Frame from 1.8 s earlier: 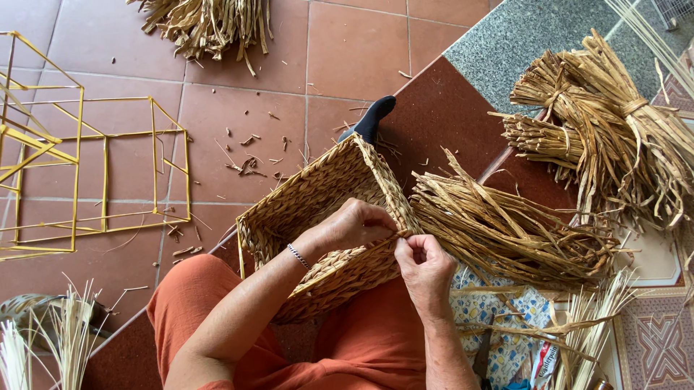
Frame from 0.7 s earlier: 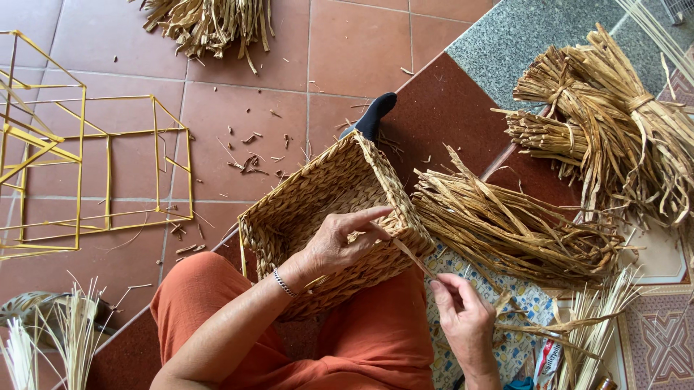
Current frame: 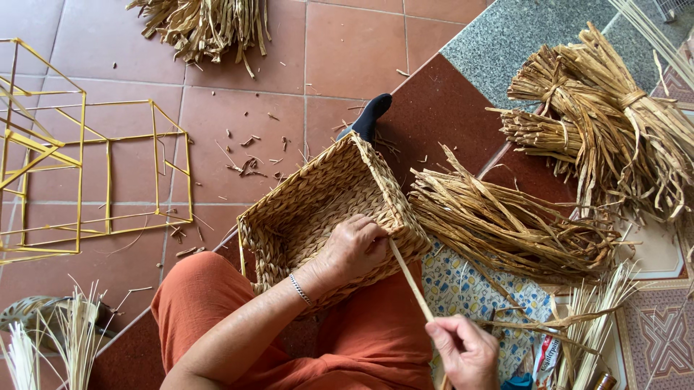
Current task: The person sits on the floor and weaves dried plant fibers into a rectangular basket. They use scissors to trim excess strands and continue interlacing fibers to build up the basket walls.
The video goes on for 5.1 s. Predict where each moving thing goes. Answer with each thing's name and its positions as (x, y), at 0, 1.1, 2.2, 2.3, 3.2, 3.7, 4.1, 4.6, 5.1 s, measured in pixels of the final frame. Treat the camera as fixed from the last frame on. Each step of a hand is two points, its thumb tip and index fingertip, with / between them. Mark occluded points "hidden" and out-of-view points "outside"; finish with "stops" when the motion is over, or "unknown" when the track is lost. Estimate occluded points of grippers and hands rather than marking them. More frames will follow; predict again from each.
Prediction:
rectangular woven basket: (329, 222) (321, 215) (324, 210) stops
long dried fiber strand: (415, 290) (344, 291) (266, 144) (264, 145) (276, 149) (266, 157) (269, 159) (267, 167) (268, 166)
left hand: (382, 239)/(381, 236) (369, 190)/(380, 209) (219, 117)/(196, 106) (214, 116)/(165, 94) (368, 193)/(368, 197) (375, 202)/(380, 191) (382, 201)/(392, 190) (379, 204)/(385, 194) (378, 201)/(384, 203)
right hand: (430, 327)/(431, 328) (388, 216)/(405, 185) (387, 214)/(397, 208) (387, 214)/(397, 208) (386, 215)/(394, 210) (386, 216)/(394, 211) (387, 216)/(396, 213) (389, 214)/(395, 213) (383, 213)/(393, 211)

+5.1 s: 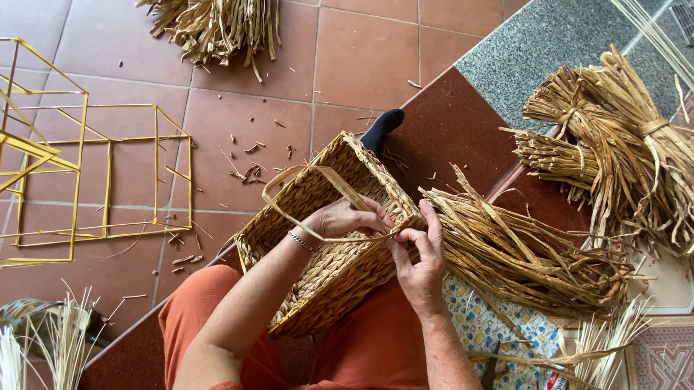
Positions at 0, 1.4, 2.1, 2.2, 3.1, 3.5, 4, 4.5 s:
long dried fiber strand: (271, 184) (422, 318) (401, 304) (401, 306) (363, 287) (275, 170) (268, 168) (275, 182)
left hand: (384, 226)/(391, 228) (394, 227)/(386, 226) (378, 242)/(382, 232) (379, 240)/(383, 232) (374, 210)/(376, 226) (267, 144)/(273, 152) (216, 126)/(164, 111) (182, 135)/(175, 135)
right hand: (389, 240)/(399, 237) (446, 341)/(456, 328) (396, 287)/(397, 292) (396, 288)/(396, 294) (388, 230)/(395, 223) (390, 234)/(394, 213) (382, 248)/(399, 213) (387, 249)/(401, 213)

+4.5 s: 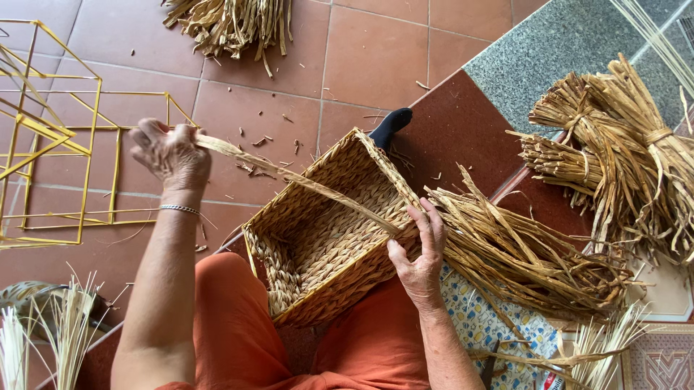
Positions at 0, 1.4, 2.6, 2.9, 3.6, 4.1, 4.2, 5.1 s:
long dried fiber strand: (284, 173) (289, 167) (433, 310) (422, 310) (406, 292) (400, 300) (402, 303) (419, 238)
left hand: (195, 123)/(188, 122) (385, 230)/(388, 220) (385, 229)/(387, 227) (385, 225)/(389, 228) (387, 240)/(382, 240) (386, 240)/(384, 225) (380, 248)/(385, 225) (364, 210)/(371, 215)
right hand: (393, 243)/(409, 209) (393, 241)/(417, 213) (472, 359)/(478, 359) (460, 350)/(466, 347) (402, 297)/(409, 296) (404, 311)/(397, 316) (403, 317)/(403, 327) (486, 262)/(499, 262)

